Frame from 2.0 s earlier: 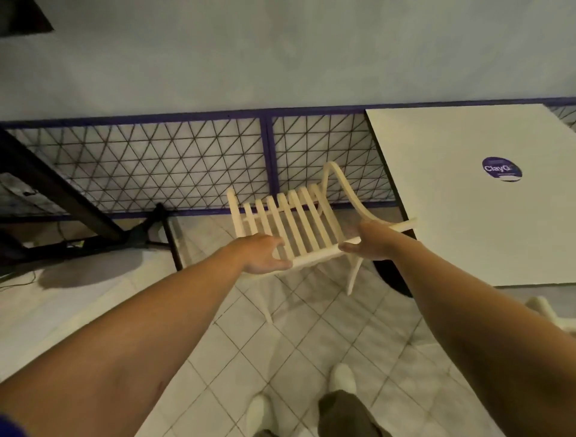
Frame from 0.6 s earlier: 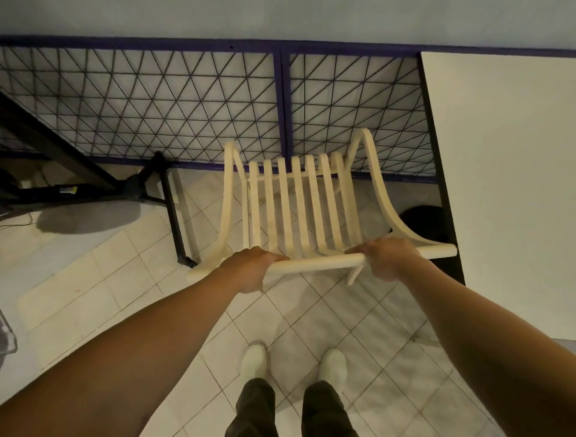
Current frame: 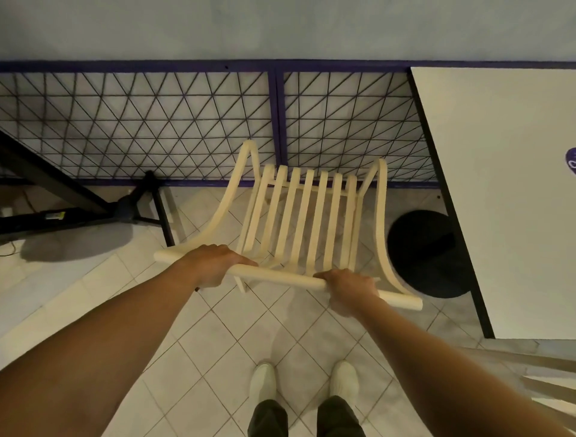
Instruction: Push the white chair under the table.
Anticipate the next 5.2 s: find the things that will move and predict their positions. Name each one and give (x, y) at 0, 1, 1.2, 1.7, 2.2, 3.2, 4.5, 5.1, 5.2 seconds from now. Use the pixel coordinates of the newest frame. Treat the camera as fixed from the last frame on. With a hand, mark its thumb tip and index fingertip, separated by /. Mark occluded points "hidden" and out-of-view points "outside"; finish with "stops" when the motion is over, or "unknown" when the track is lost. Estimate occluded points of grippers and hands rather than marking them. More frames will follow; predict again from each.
white slatted armchair: (300, 236) (301, 238) (304, 239) (297, 237) (292, 229) (294, 227) (286, 232) (272, 220) (273, 220)
left hand: (216, 274)/(258, 260) (241, 263)/(238, 255) (235, 268)/(217, 265) (252, 257)/(231, 250) (240, 257)/(215, 240) (212, 218)/(214, 199) (230, 236)/(197, 198) (215, 201)/(200, 163) (215, 197)/(204, 159)
right hand: (333, 293)/(314, 275) (335, 301)/(314, 277) (345, 304)/(317, 276) (347, 301)/(316, 273) (332, 303)/(299, 271) (264, 297)/(258, 255) (255, 302)/(249, 253) (216, 265)/(225, 222) (212, 259)/(224, 219)

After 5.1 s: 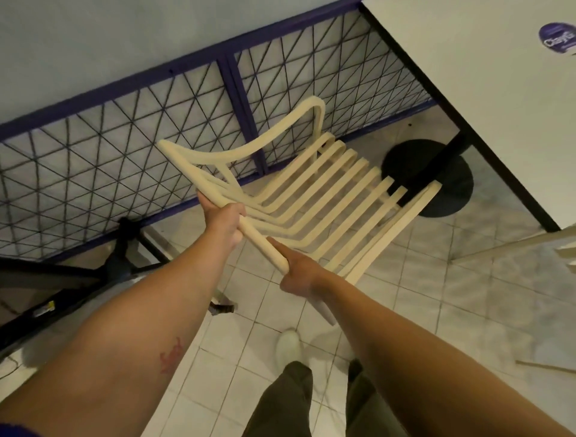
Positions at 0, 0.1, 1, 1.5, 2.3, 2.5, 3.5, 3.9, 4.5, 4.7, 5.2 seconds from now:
white slatted armchair: (311, 213) (312, 214) (304, 210) (303, 212) (294, 203) (294, 202) (293, 203) (288, 207) stops
left hand: (245, 220)/(207, 187) (243, 216)/(208, 181) (234, 214)/(201, 184) (216, 213)/(214, 185) (183, 178)/(210, 194) (184, 180)/(206, 194) (178, 165)/(207, 184) (169, 168)/(199, 187) (172, 169)/(208, 193) (174, 167)/(208, 192) (178, 205)/(211, 189)
right hand: (284, 283)/(268, 237) (276, 280)/(264, 234) (234, 271)/(241, 229) (240, 282)/(247, 239) (225, 270)/(224, 221) (221, 267)/(221, 219) (216, 255)/(221, 210) (205, 259)/(213, 215) (207, 260)/(214, 216) (208, 259)/(214, 215) (197, 252)/(219, 222)

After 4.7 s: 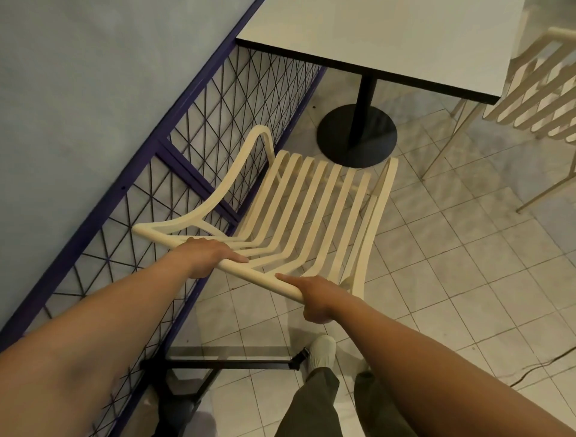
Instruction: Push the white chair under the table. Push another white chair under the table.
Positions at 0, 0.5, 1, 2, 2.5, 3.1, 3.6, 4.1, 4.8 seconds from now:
white slatted armchair: (294, 227) (293, 232) outside stops
white slatted armchair: (540, 95) (540, 95) (540, 95) (540, 95) (540, 95) (540, 95) outside outside outside
left hand: (206, 261)/(250, 258) (242, 286)/(252, 253) (257, 257)/(251, 238) outside/(539, 222) outside outside outside outside outside
right hand: (305, 308)/(277, 270) (295, 309)/(286, 273) (286, 279)/(287, 246) outside outside outside outside outside outside

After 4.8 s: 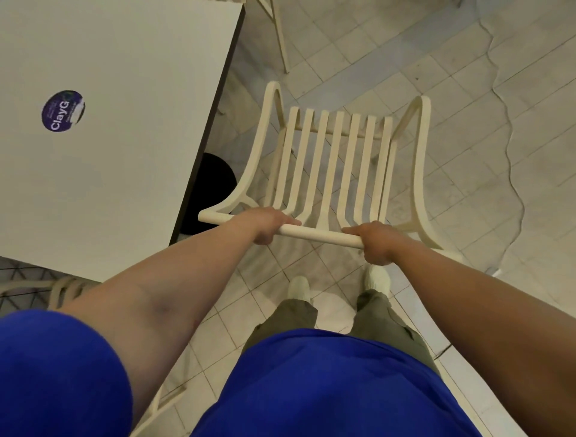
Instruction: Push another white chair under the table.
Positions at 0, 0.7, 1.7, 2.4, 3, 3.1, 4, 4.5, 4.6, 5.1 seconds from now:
white slatted armchair: (331, 187) (334, 187) (333, 187) (332, 193) (324, 200) (324, 200) (325, 196) (324, 193) (323, 195) (319, 201)
left hand: (265, 229)/(302, 219) (326, 255)/(350, 228) (331, 256)/(353, 231) (345, 267)/(366, 235) (380, 273)/(386, 232) (385, 272)/(388, 231) (389, 266)/(391, 231) (387, 264)/(390, 229) (387, 265)/(390, 229) (402, 269)/(397, 232)
right hand: (369, 251)/(341, 232) (430, 233)/(393, 221) (433, 238)/(395, 218) (450, 226)/(404, 219) (461, 202)/(417, 204) (462, 198)/(419, 202) (464, 191)/(421, 197) (465, 186)/(421, 198) (464, 187)/(421, 198) (461, 180)/(422, 194)

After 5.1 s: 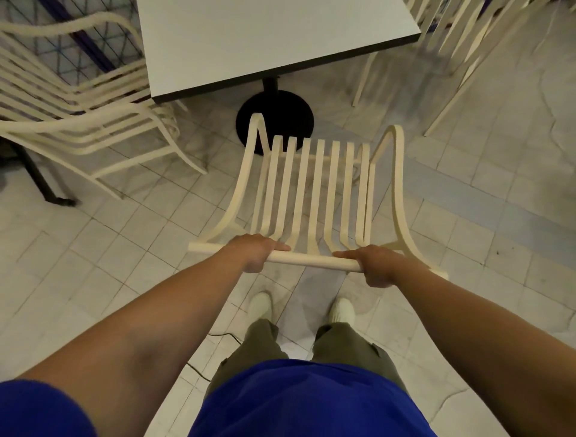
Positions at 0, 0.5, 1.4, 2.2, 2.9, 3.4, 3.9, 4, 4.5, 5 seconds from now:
white slatted armchair: (313, 209) (308, 210) (305, 209) (334, 204) (334, 213) (333, 219) (334, 218) (336, 218) (294, 194) (294, 194)
left hand: (256, 257)/(290, 244) (263, 267)/(294, 247) (272, 270)/(302, 249) (300, 272)/(325, 245) (299, 290)/(325, 259) (295, 297)/(322, 265) (325, 294)/(322, 263) (334, 293)/(322, 262) (356, 282)/(332, 255) (378, 280)/(352, 249)
right hand: (365, 274)/(335, 250) (373, 262)/(337, 245) (388, 253)/(355, 237) (416, 243)/(377, 231) (415, 260)/(378, 244) (415, 266)/(375, 250) (403, 271)/(375, 246) (397, 273)/(374, 244) (384, 267)/(369, 239) (404, 271)/(398, 239)

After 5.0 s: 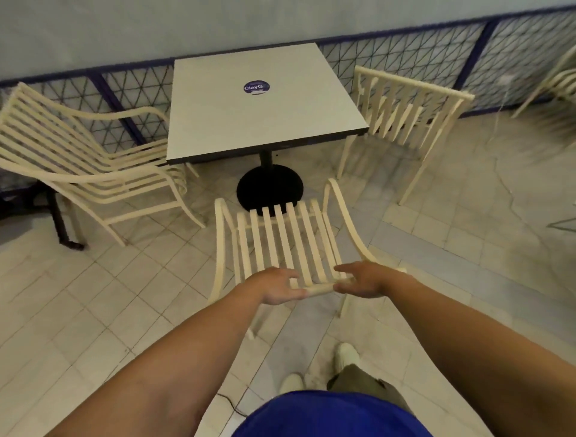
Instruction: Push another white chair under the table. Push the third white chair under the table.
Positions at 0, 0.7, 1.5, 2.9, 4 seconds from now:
left hand: (311, 292)/(299, 273) (457, 296)/(438, 272) (498, 218)/(473, 208) (427, 80)/(420, 73) (388, 86)/(398, 90)
right hand: (332, 286)/(334, 265) (479, 293)/(479, 272) (523, 220)/(513, 209) (461, 86)/(460, 83) (448, 109)/(435, 100)

